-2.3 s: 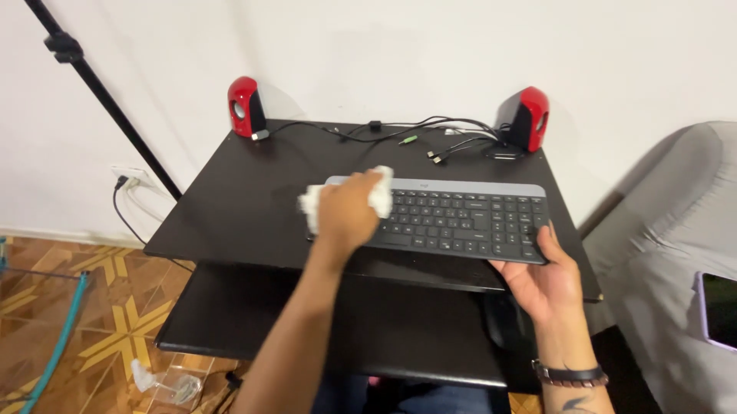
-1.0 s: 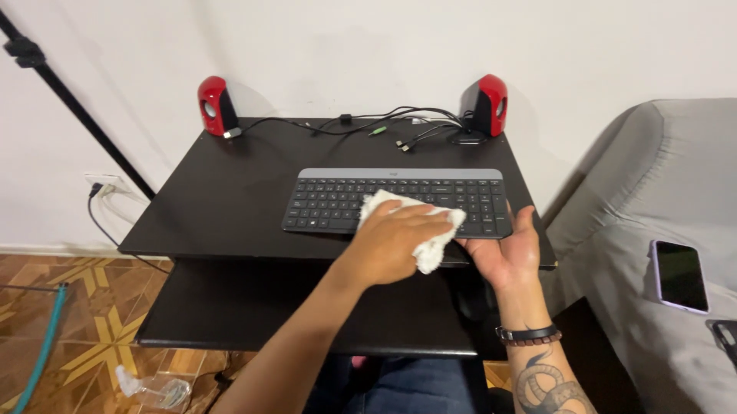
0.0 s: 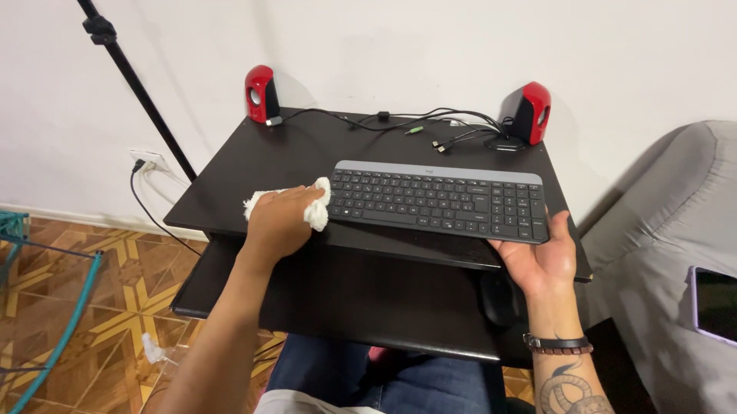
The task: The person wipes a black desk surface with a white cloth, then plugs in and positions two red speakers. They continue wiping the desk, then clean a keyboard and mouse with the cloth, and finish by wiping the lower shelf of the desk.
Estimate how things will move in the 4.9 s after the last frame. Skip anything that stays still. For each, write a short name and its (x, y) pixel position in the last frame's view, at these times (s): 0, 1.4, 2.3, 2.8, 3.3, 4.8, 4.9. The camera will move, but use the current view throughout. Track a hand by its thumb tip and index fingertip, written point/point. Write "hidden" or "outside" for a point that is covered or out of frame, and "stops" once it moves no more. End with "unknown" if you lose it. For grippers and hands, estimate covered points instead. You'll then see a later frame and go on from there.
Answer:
white cloth: (294, 205) (376, 190) (281, 235) (355, 258) (430, 270) (409, 267) (410, 267)
gray wireless keyboard: (435, 201) (433, 204) (429, 201) (428, 201) (426, 201) (414, 204) (414, 204)
left hand: (301, 215)/(321, 196) (383, 203)/(405, 182) (306, 239)/(311, 210) (379, 267)/(384, 235) (450, 292)/(466, 263) (421, 285)/(442, 258) (423, 287)/(443, 259)
right hand: (564, 210)/(532, 184) (519, 226)/(528, 192) (529, 212)/(543, 197) (542, 206)/(537, 195) (528, 207)/(534, 195) (518, 269)/(510, 260) (518, 291)/(506, 282)

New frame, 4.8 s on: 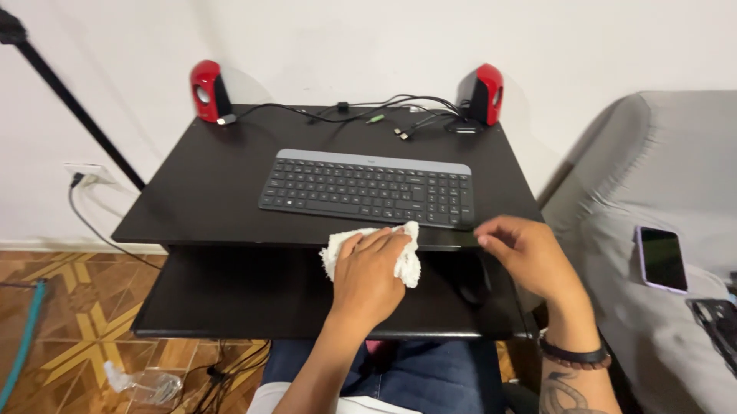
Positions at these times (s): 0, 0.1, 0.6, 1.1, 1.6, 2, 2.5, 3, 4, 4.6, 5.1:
white cloth: (374, 253) (375, 254) (376, 253) (378, 253) (385, 256) (389, 251) (430, 281) (411, 266) (440, 302) (462, 321) (478, 335)
dark gray wireless mouse: (471, 279) (471, 279) (459, 288) (459, 281) (461, 243) (444, 239) (425, 240) (441, 257) (462, 284) (452, 279) (459, 265)
left hand: (388, 270)/(407, 240) (390, 272)/(408, 241) (394, 274)/(411, 240) (392, 276)/(411, 240) (378, 243)/(388, 222) (389, 238)/(385, 221) (438, 283)/(438, 261) (420, 274)/(417, 256) (444, 303)/(440, 284) (451, 305)/(447, 291) (502, 344)/(488, 309)
right hand: (481, 243)/(473, 235) (482, 265)/(471, 257) (467, 317)/(450, 267) (485, 321)/(442, 244) (450, 300)/(451, 205) (432, 288)/(441, 197) (449, 240)/(415, 200) (454, 248)/(420, 205) (478, 272)/(441, 222) (487, 279)/(443, 229) (536, 263)/(471, 221)

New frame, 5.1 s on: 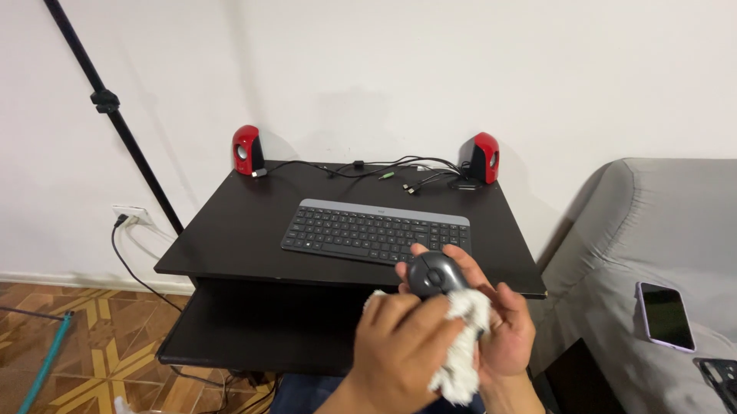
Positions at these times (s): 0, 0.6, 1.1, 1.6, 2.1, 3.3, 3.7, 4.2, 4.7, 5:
white cloth: (451, 339) (494, 340) (518, 320) (518, 309) (503, 322) (382, 295) (365, 295) (327, 290) (260, 334) (258, 334)
dark gray wireless mouse: (441, 287) (463, 277) (465, 268) (462, 266) (479, 259) (520, 252) (493, 254) (482, 255) stops
left hand: (468, 344)/(461, 320) (497, 327)/(491, 320) (510, 302)/(507, 306) (513, 297)/(513, 288) (511, 319)/(515, 291) (380, 274)/(379, 259) (358, 276)/(360, 262) (322, 274)/(323, 260) (247, 350)/(273, 315) (248, 349)/(274, 317)
right hand: (499, 286)/(450, 252) (517, 274)/(470, 245) (544, 263)/(477, 235) (550, 266)/(471, 238) (550, 253)/(482, 225) (528, 253)/(535, 228) (502, 253)/(496, 236) (482, 246)/(483, 238) (381, 359)/(379, 331) (383, 361)/(387, 324)

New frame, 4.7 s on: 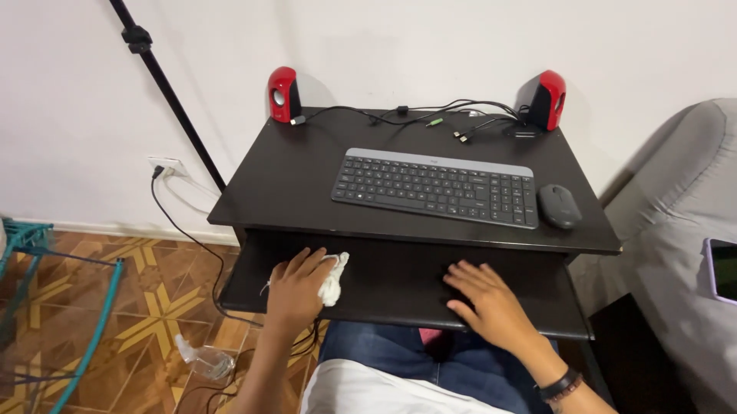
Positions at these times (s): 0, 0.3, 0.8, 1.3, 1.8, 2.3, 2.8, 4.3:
white cloth: (322, 277) (320, 277) (318, 295) (320, 298) (316, 305) (249, 279) (246, 264) (364, 259)
left hand: (311, 292)/(334, 259) (311, 291)/(334, 261) (311, 307)/(331, 278) (308, 316)/(333, 281) (303, 322)/(327, 287) (253, 284)/(269, 260) (249, 263)/(259, 247) (384, 252)/(392, 243)
right hand: (448, 303)/(444, 276) (448, 304)/(448, 269) (446, 319)/(447, 282) (448, 328)/(448, 286) (439, 357)/(445, 294) (461, 317)/(460, 289) (510, 307)/(506, 284) (524, 302)/(526, 269)

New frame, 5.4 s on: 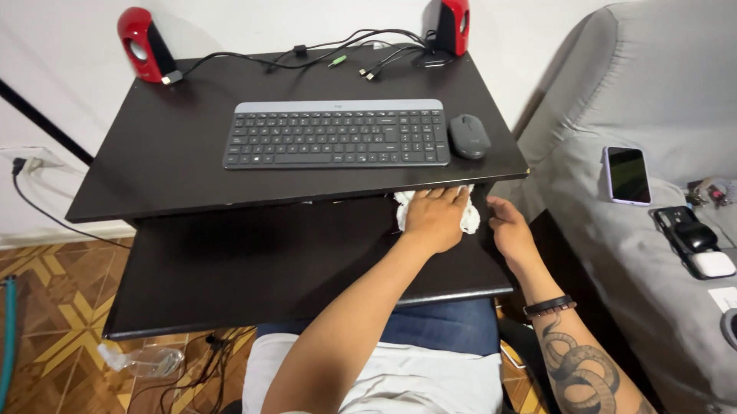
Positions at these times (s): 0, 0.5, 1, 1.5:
white cloth: (436, 210) (454, 210) (462, 238) (470, 289)
left hand: (454, 222)/(465, 191) (475, 227)/(481, 193) (486, 261)/(493, 223) (497, 311)/(509, 270)

